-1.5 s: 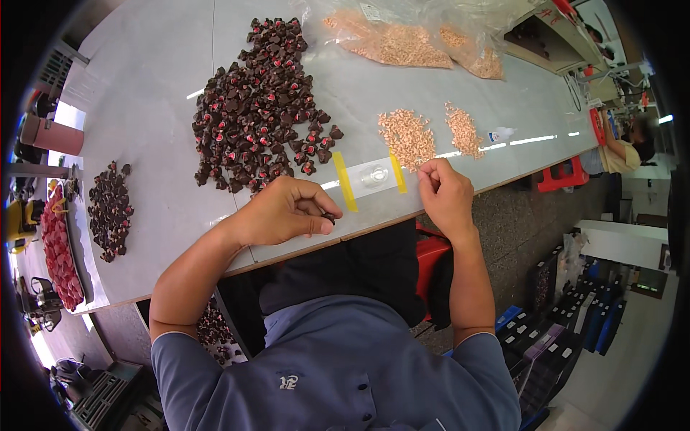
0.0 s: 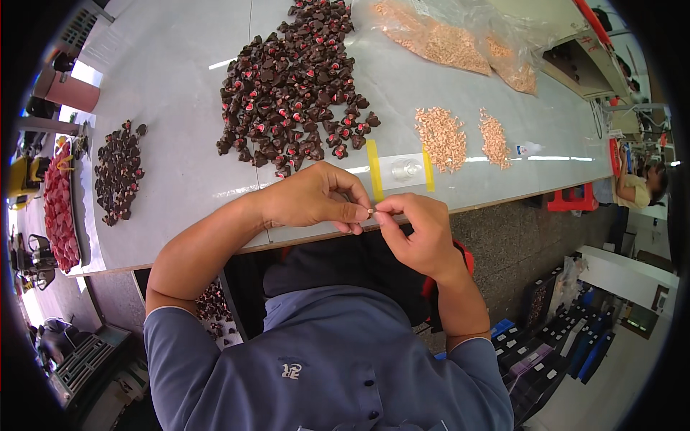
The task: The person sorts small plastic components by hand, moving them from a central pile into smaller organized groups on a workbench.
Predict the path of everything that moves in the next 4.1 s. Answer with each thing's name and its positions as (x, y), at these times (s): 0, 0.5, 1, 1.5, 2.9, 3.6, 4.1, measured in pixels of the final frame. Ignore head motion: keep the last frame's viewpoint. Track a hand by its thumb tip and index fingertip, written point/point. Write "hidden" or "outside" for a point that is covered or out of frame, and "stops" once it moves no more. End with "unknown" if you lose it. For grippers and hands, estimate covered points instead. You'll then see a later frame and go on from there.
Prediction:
dark brown plastic piece: (365, 213) (364, 220) (369, 215) (376, 208) (369, 196) (360, 198) (366, 200)
tiny beige plastic part: (372, 210) (370, 214) (395, 202) hidden (374, 198) hidden hidden
left hand: (368, 214)/(367, 215) (367, 219)/(366, 221) (368, 218)/(371, 216) (368, 211)/(379, 202) (367, 199)/(374, 193) (359, 200)/(364, 194) (363, 204)/(371, 194)
right hand: (383, 211)/(387, 203) (377, 217)/(380, 213) (406, 204)/(407, 201) (430, 172)/(435, 172) (391, 198)/(391, 194) (491, 165)/(496, 168) (496, 173)/(501, 172)

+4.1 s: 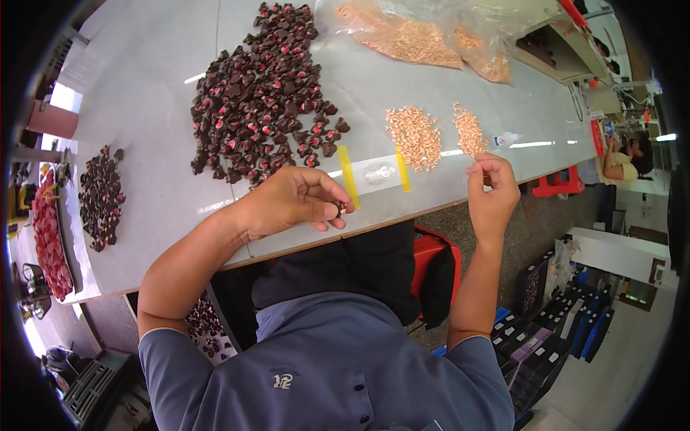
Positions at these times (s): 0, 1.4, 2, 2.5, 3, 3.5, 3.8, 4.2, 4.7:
dark brown plastic piece: (340, 208) (342, 209) (337, 227) (341, 222) (345, 217) (343, 212) (345, 211) (343, 212) (335, 219)
tiny beige plastic part: (475, 159) (349, 201) (343, 223) (375, 195) (367, 201) (359, 208) (351, 206) (350, 208) hidden
left hand: (337, 212)/(344, 201) (340, 212)/(340, 209) (342, 225)/(340, 228) (346, 221)/(344, 221) (344, 218)/(353, 211) (342, 211)/(351, 208) (340, 211)/(350, 204) (339, 213)/(349, 207) (331, 219)/(341, 217)
right hand: (472, 166)/(477, 164) (360, 209)/(362, 202) (352, 222)/(356, 217) (388, 195)/(386, 192) (403, 173)/(408, 171) (376, 204)/(372, 202) (365, 206)/(363, 202) (354, 206)/(365, 198) (363, 206)/(381, 199)

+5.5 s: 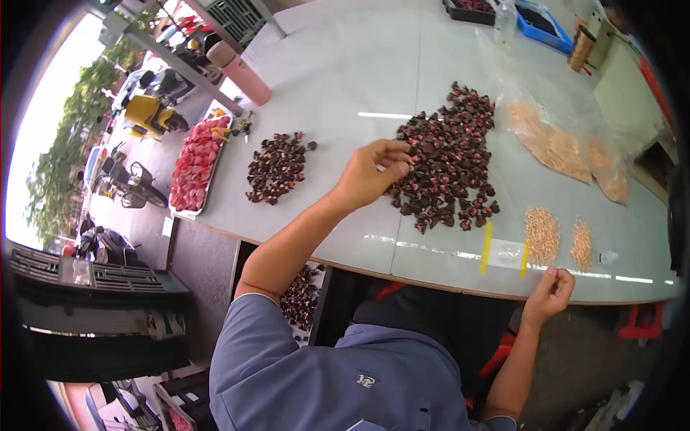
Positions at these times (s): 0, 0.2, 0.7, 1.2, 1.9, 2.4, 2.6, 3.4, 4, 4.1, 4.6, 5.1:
dark brown plastic piece: (410, 163) (319, 137) (317, 144) stops
dark brown plastic piece: (378, 187) (378, 187) (378, 187) (368, 191) (377, 205) (439, 247) (463, 262) (465, 268) (462, 276) (461, 278) (463, 277) (460, 266)
left hand: (402, 167)/(404, 152) (324, 143)/(317, 123) (374, 191)/(370, 172) (365, 199)/(365, 187) (372, 211)/(368, 201) (428, 252)/(441, 243) (455, 270)/(466, 266) (463, 274)/(463, 276) (462, 279)/(459, 283) (461, 281)/(457, 284) (463, 282)/(460, 284) (462, 278)/(468, 276)
right hand: (552, 268)/(552, 271) (548, 263)/(549, 266) (546, 262)/(548, 265) (544, 259)/(546, 262) (540, 265)/(543, 265) (539, 263)/(542, 265) (535, 268)/(538, 270) (472, 275)/(475, 273) (471, 280)/(473, 279) (469, 281)/(472, 280) (473, 283)/(475, 281) (523, 259)/(523, 257)

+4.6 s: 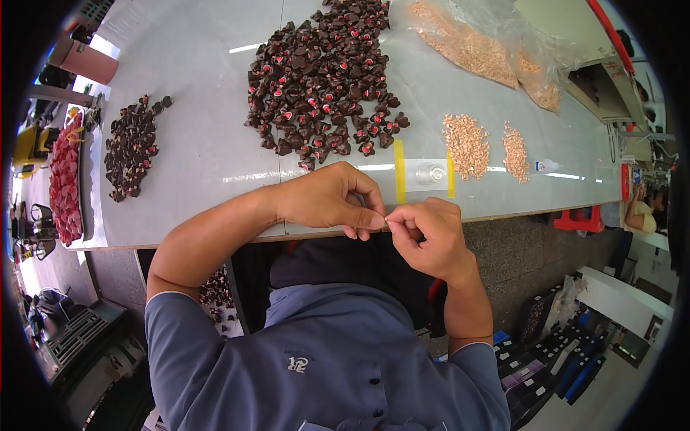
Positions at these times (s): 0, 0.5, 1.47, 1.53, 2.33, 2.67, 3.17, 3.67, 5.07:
dark brown plastic piece: (382, 223) (377, 208) (384, 199) (384, 198) (370, 200) (370, 200) (372, 201) (370, 205) (377, 218)
tiny beige plastic part: (386, 219) (388, 213) (392, 202) (391, 202) hidden hidden hidden hidden hidden
left hand: (383, 224)/(379, 225) (380, 220)/(386, 212) (382, 201)/(391, 193) (380, 200)/(390, 192) (372, 201)/(381, 193) (369, 203)/(376, 193) (369, 203)/(377, 195) (367, 206)/(377, 200) (381, 216)/(377, 219)
right hand: (395, 220)/(397, 221) (453, 184)/(455, 183) (407, 203)/(408, 203) (404, 202)/(404, 202) (527, 172)/(526, 174) (508, 176)/(510, 176) (508, 174)/(512, 174) (504, 176)/(507, 176) (390, 215)/(393, 213)

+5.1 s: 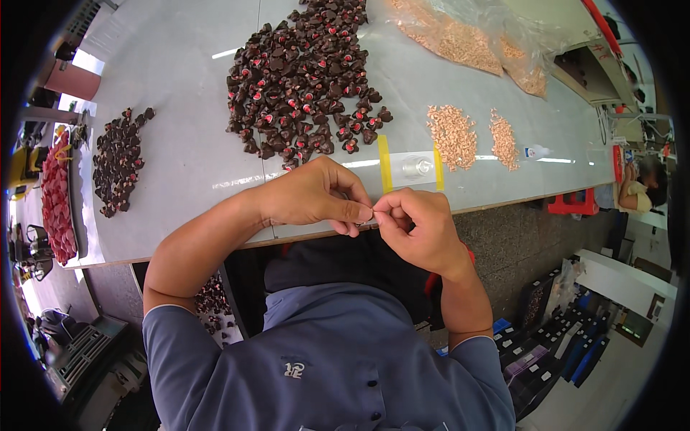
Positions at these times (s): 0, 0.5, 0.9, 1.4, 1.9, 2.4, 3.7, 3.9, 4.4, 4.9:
dark brown plastic piece: (368, 217) (372, 218) (375, 214) (380, 209) (374, 201) (375, 202) (209, 110) (145, 136) (146, 144) (146, 144)
dark brown plastic piece: hidden hidden hidden hidden hidden hidden (237, 127) (237, 127) (234, 125) (218, 138)
tiny beige plastic part: (373, 210) (376, 211) (416, 190) (403, 193) (390, 198) (377, 200) hidden hidden hidden hidden
left hand: (371, 214)/(368, 217) (373, 216)/(369, 218) (374, 213)/(373, 211) (375, 210)/(380, 204) (371, 202)/(381, 197) (373, 204)/(379, 200) (218, 117)/(204, 88) (154, 134)/(138, 110) (236, 127)/(227, 123) (224, 143)/(216, 132)
right hand: (381, 212)/(383, 210) (382, 210)/(384, 208) (428, 191)/(429, 190) (441, 169)/(444, 170) (403, 198)/(403, 197) (390, 201)/(391, 198) (481, 169)/(478, 170) (478, 165)/(475, 167) (475, 166)/(473, 169) (471, 166)/(471, 166)

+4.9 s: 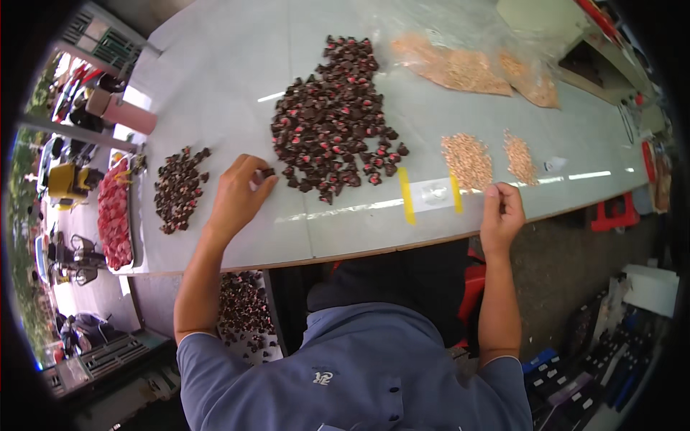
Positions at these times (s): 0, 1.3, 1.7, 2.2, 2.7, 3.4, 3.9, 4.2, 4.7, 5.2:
dark brown plastic piece: (266, 173) (387, 222) (389, 225) (398, 231) (398, 228) (397, 237) (398, 234) (400, 231) (402, 226) (402, 221)
tiny beige plastic part: hidden hidden hidden (459, 216) (403, 226) (401, 233) (403, 230) (416, 225) (426, 214) (437, 204)
left hand: (272, 178)/(265, 169) (385, 231)/(396, 222) (385, 233)/(396, 225) (398, 234)/(402, 233) (399, 229)/(402, 232) (397, 240)/(399, 235) (400, 234)/(399, 235) (402, 233)/(403, 234) (399, 236)/(408, 227) (398, 224)/(410, 217)
right hand: (492, 189)/(492, 189) (477, 194)/(482, 193) (480, 198)/(483, 198) (458, 220)/(462, 218) (409, 231)/(410, 225) (409, 233)/(412, 231) (410, 231)/(411, 229) (424, 226)/(425, 224) (459, 194)/(460, 195) (447, 203)/(445, 201)

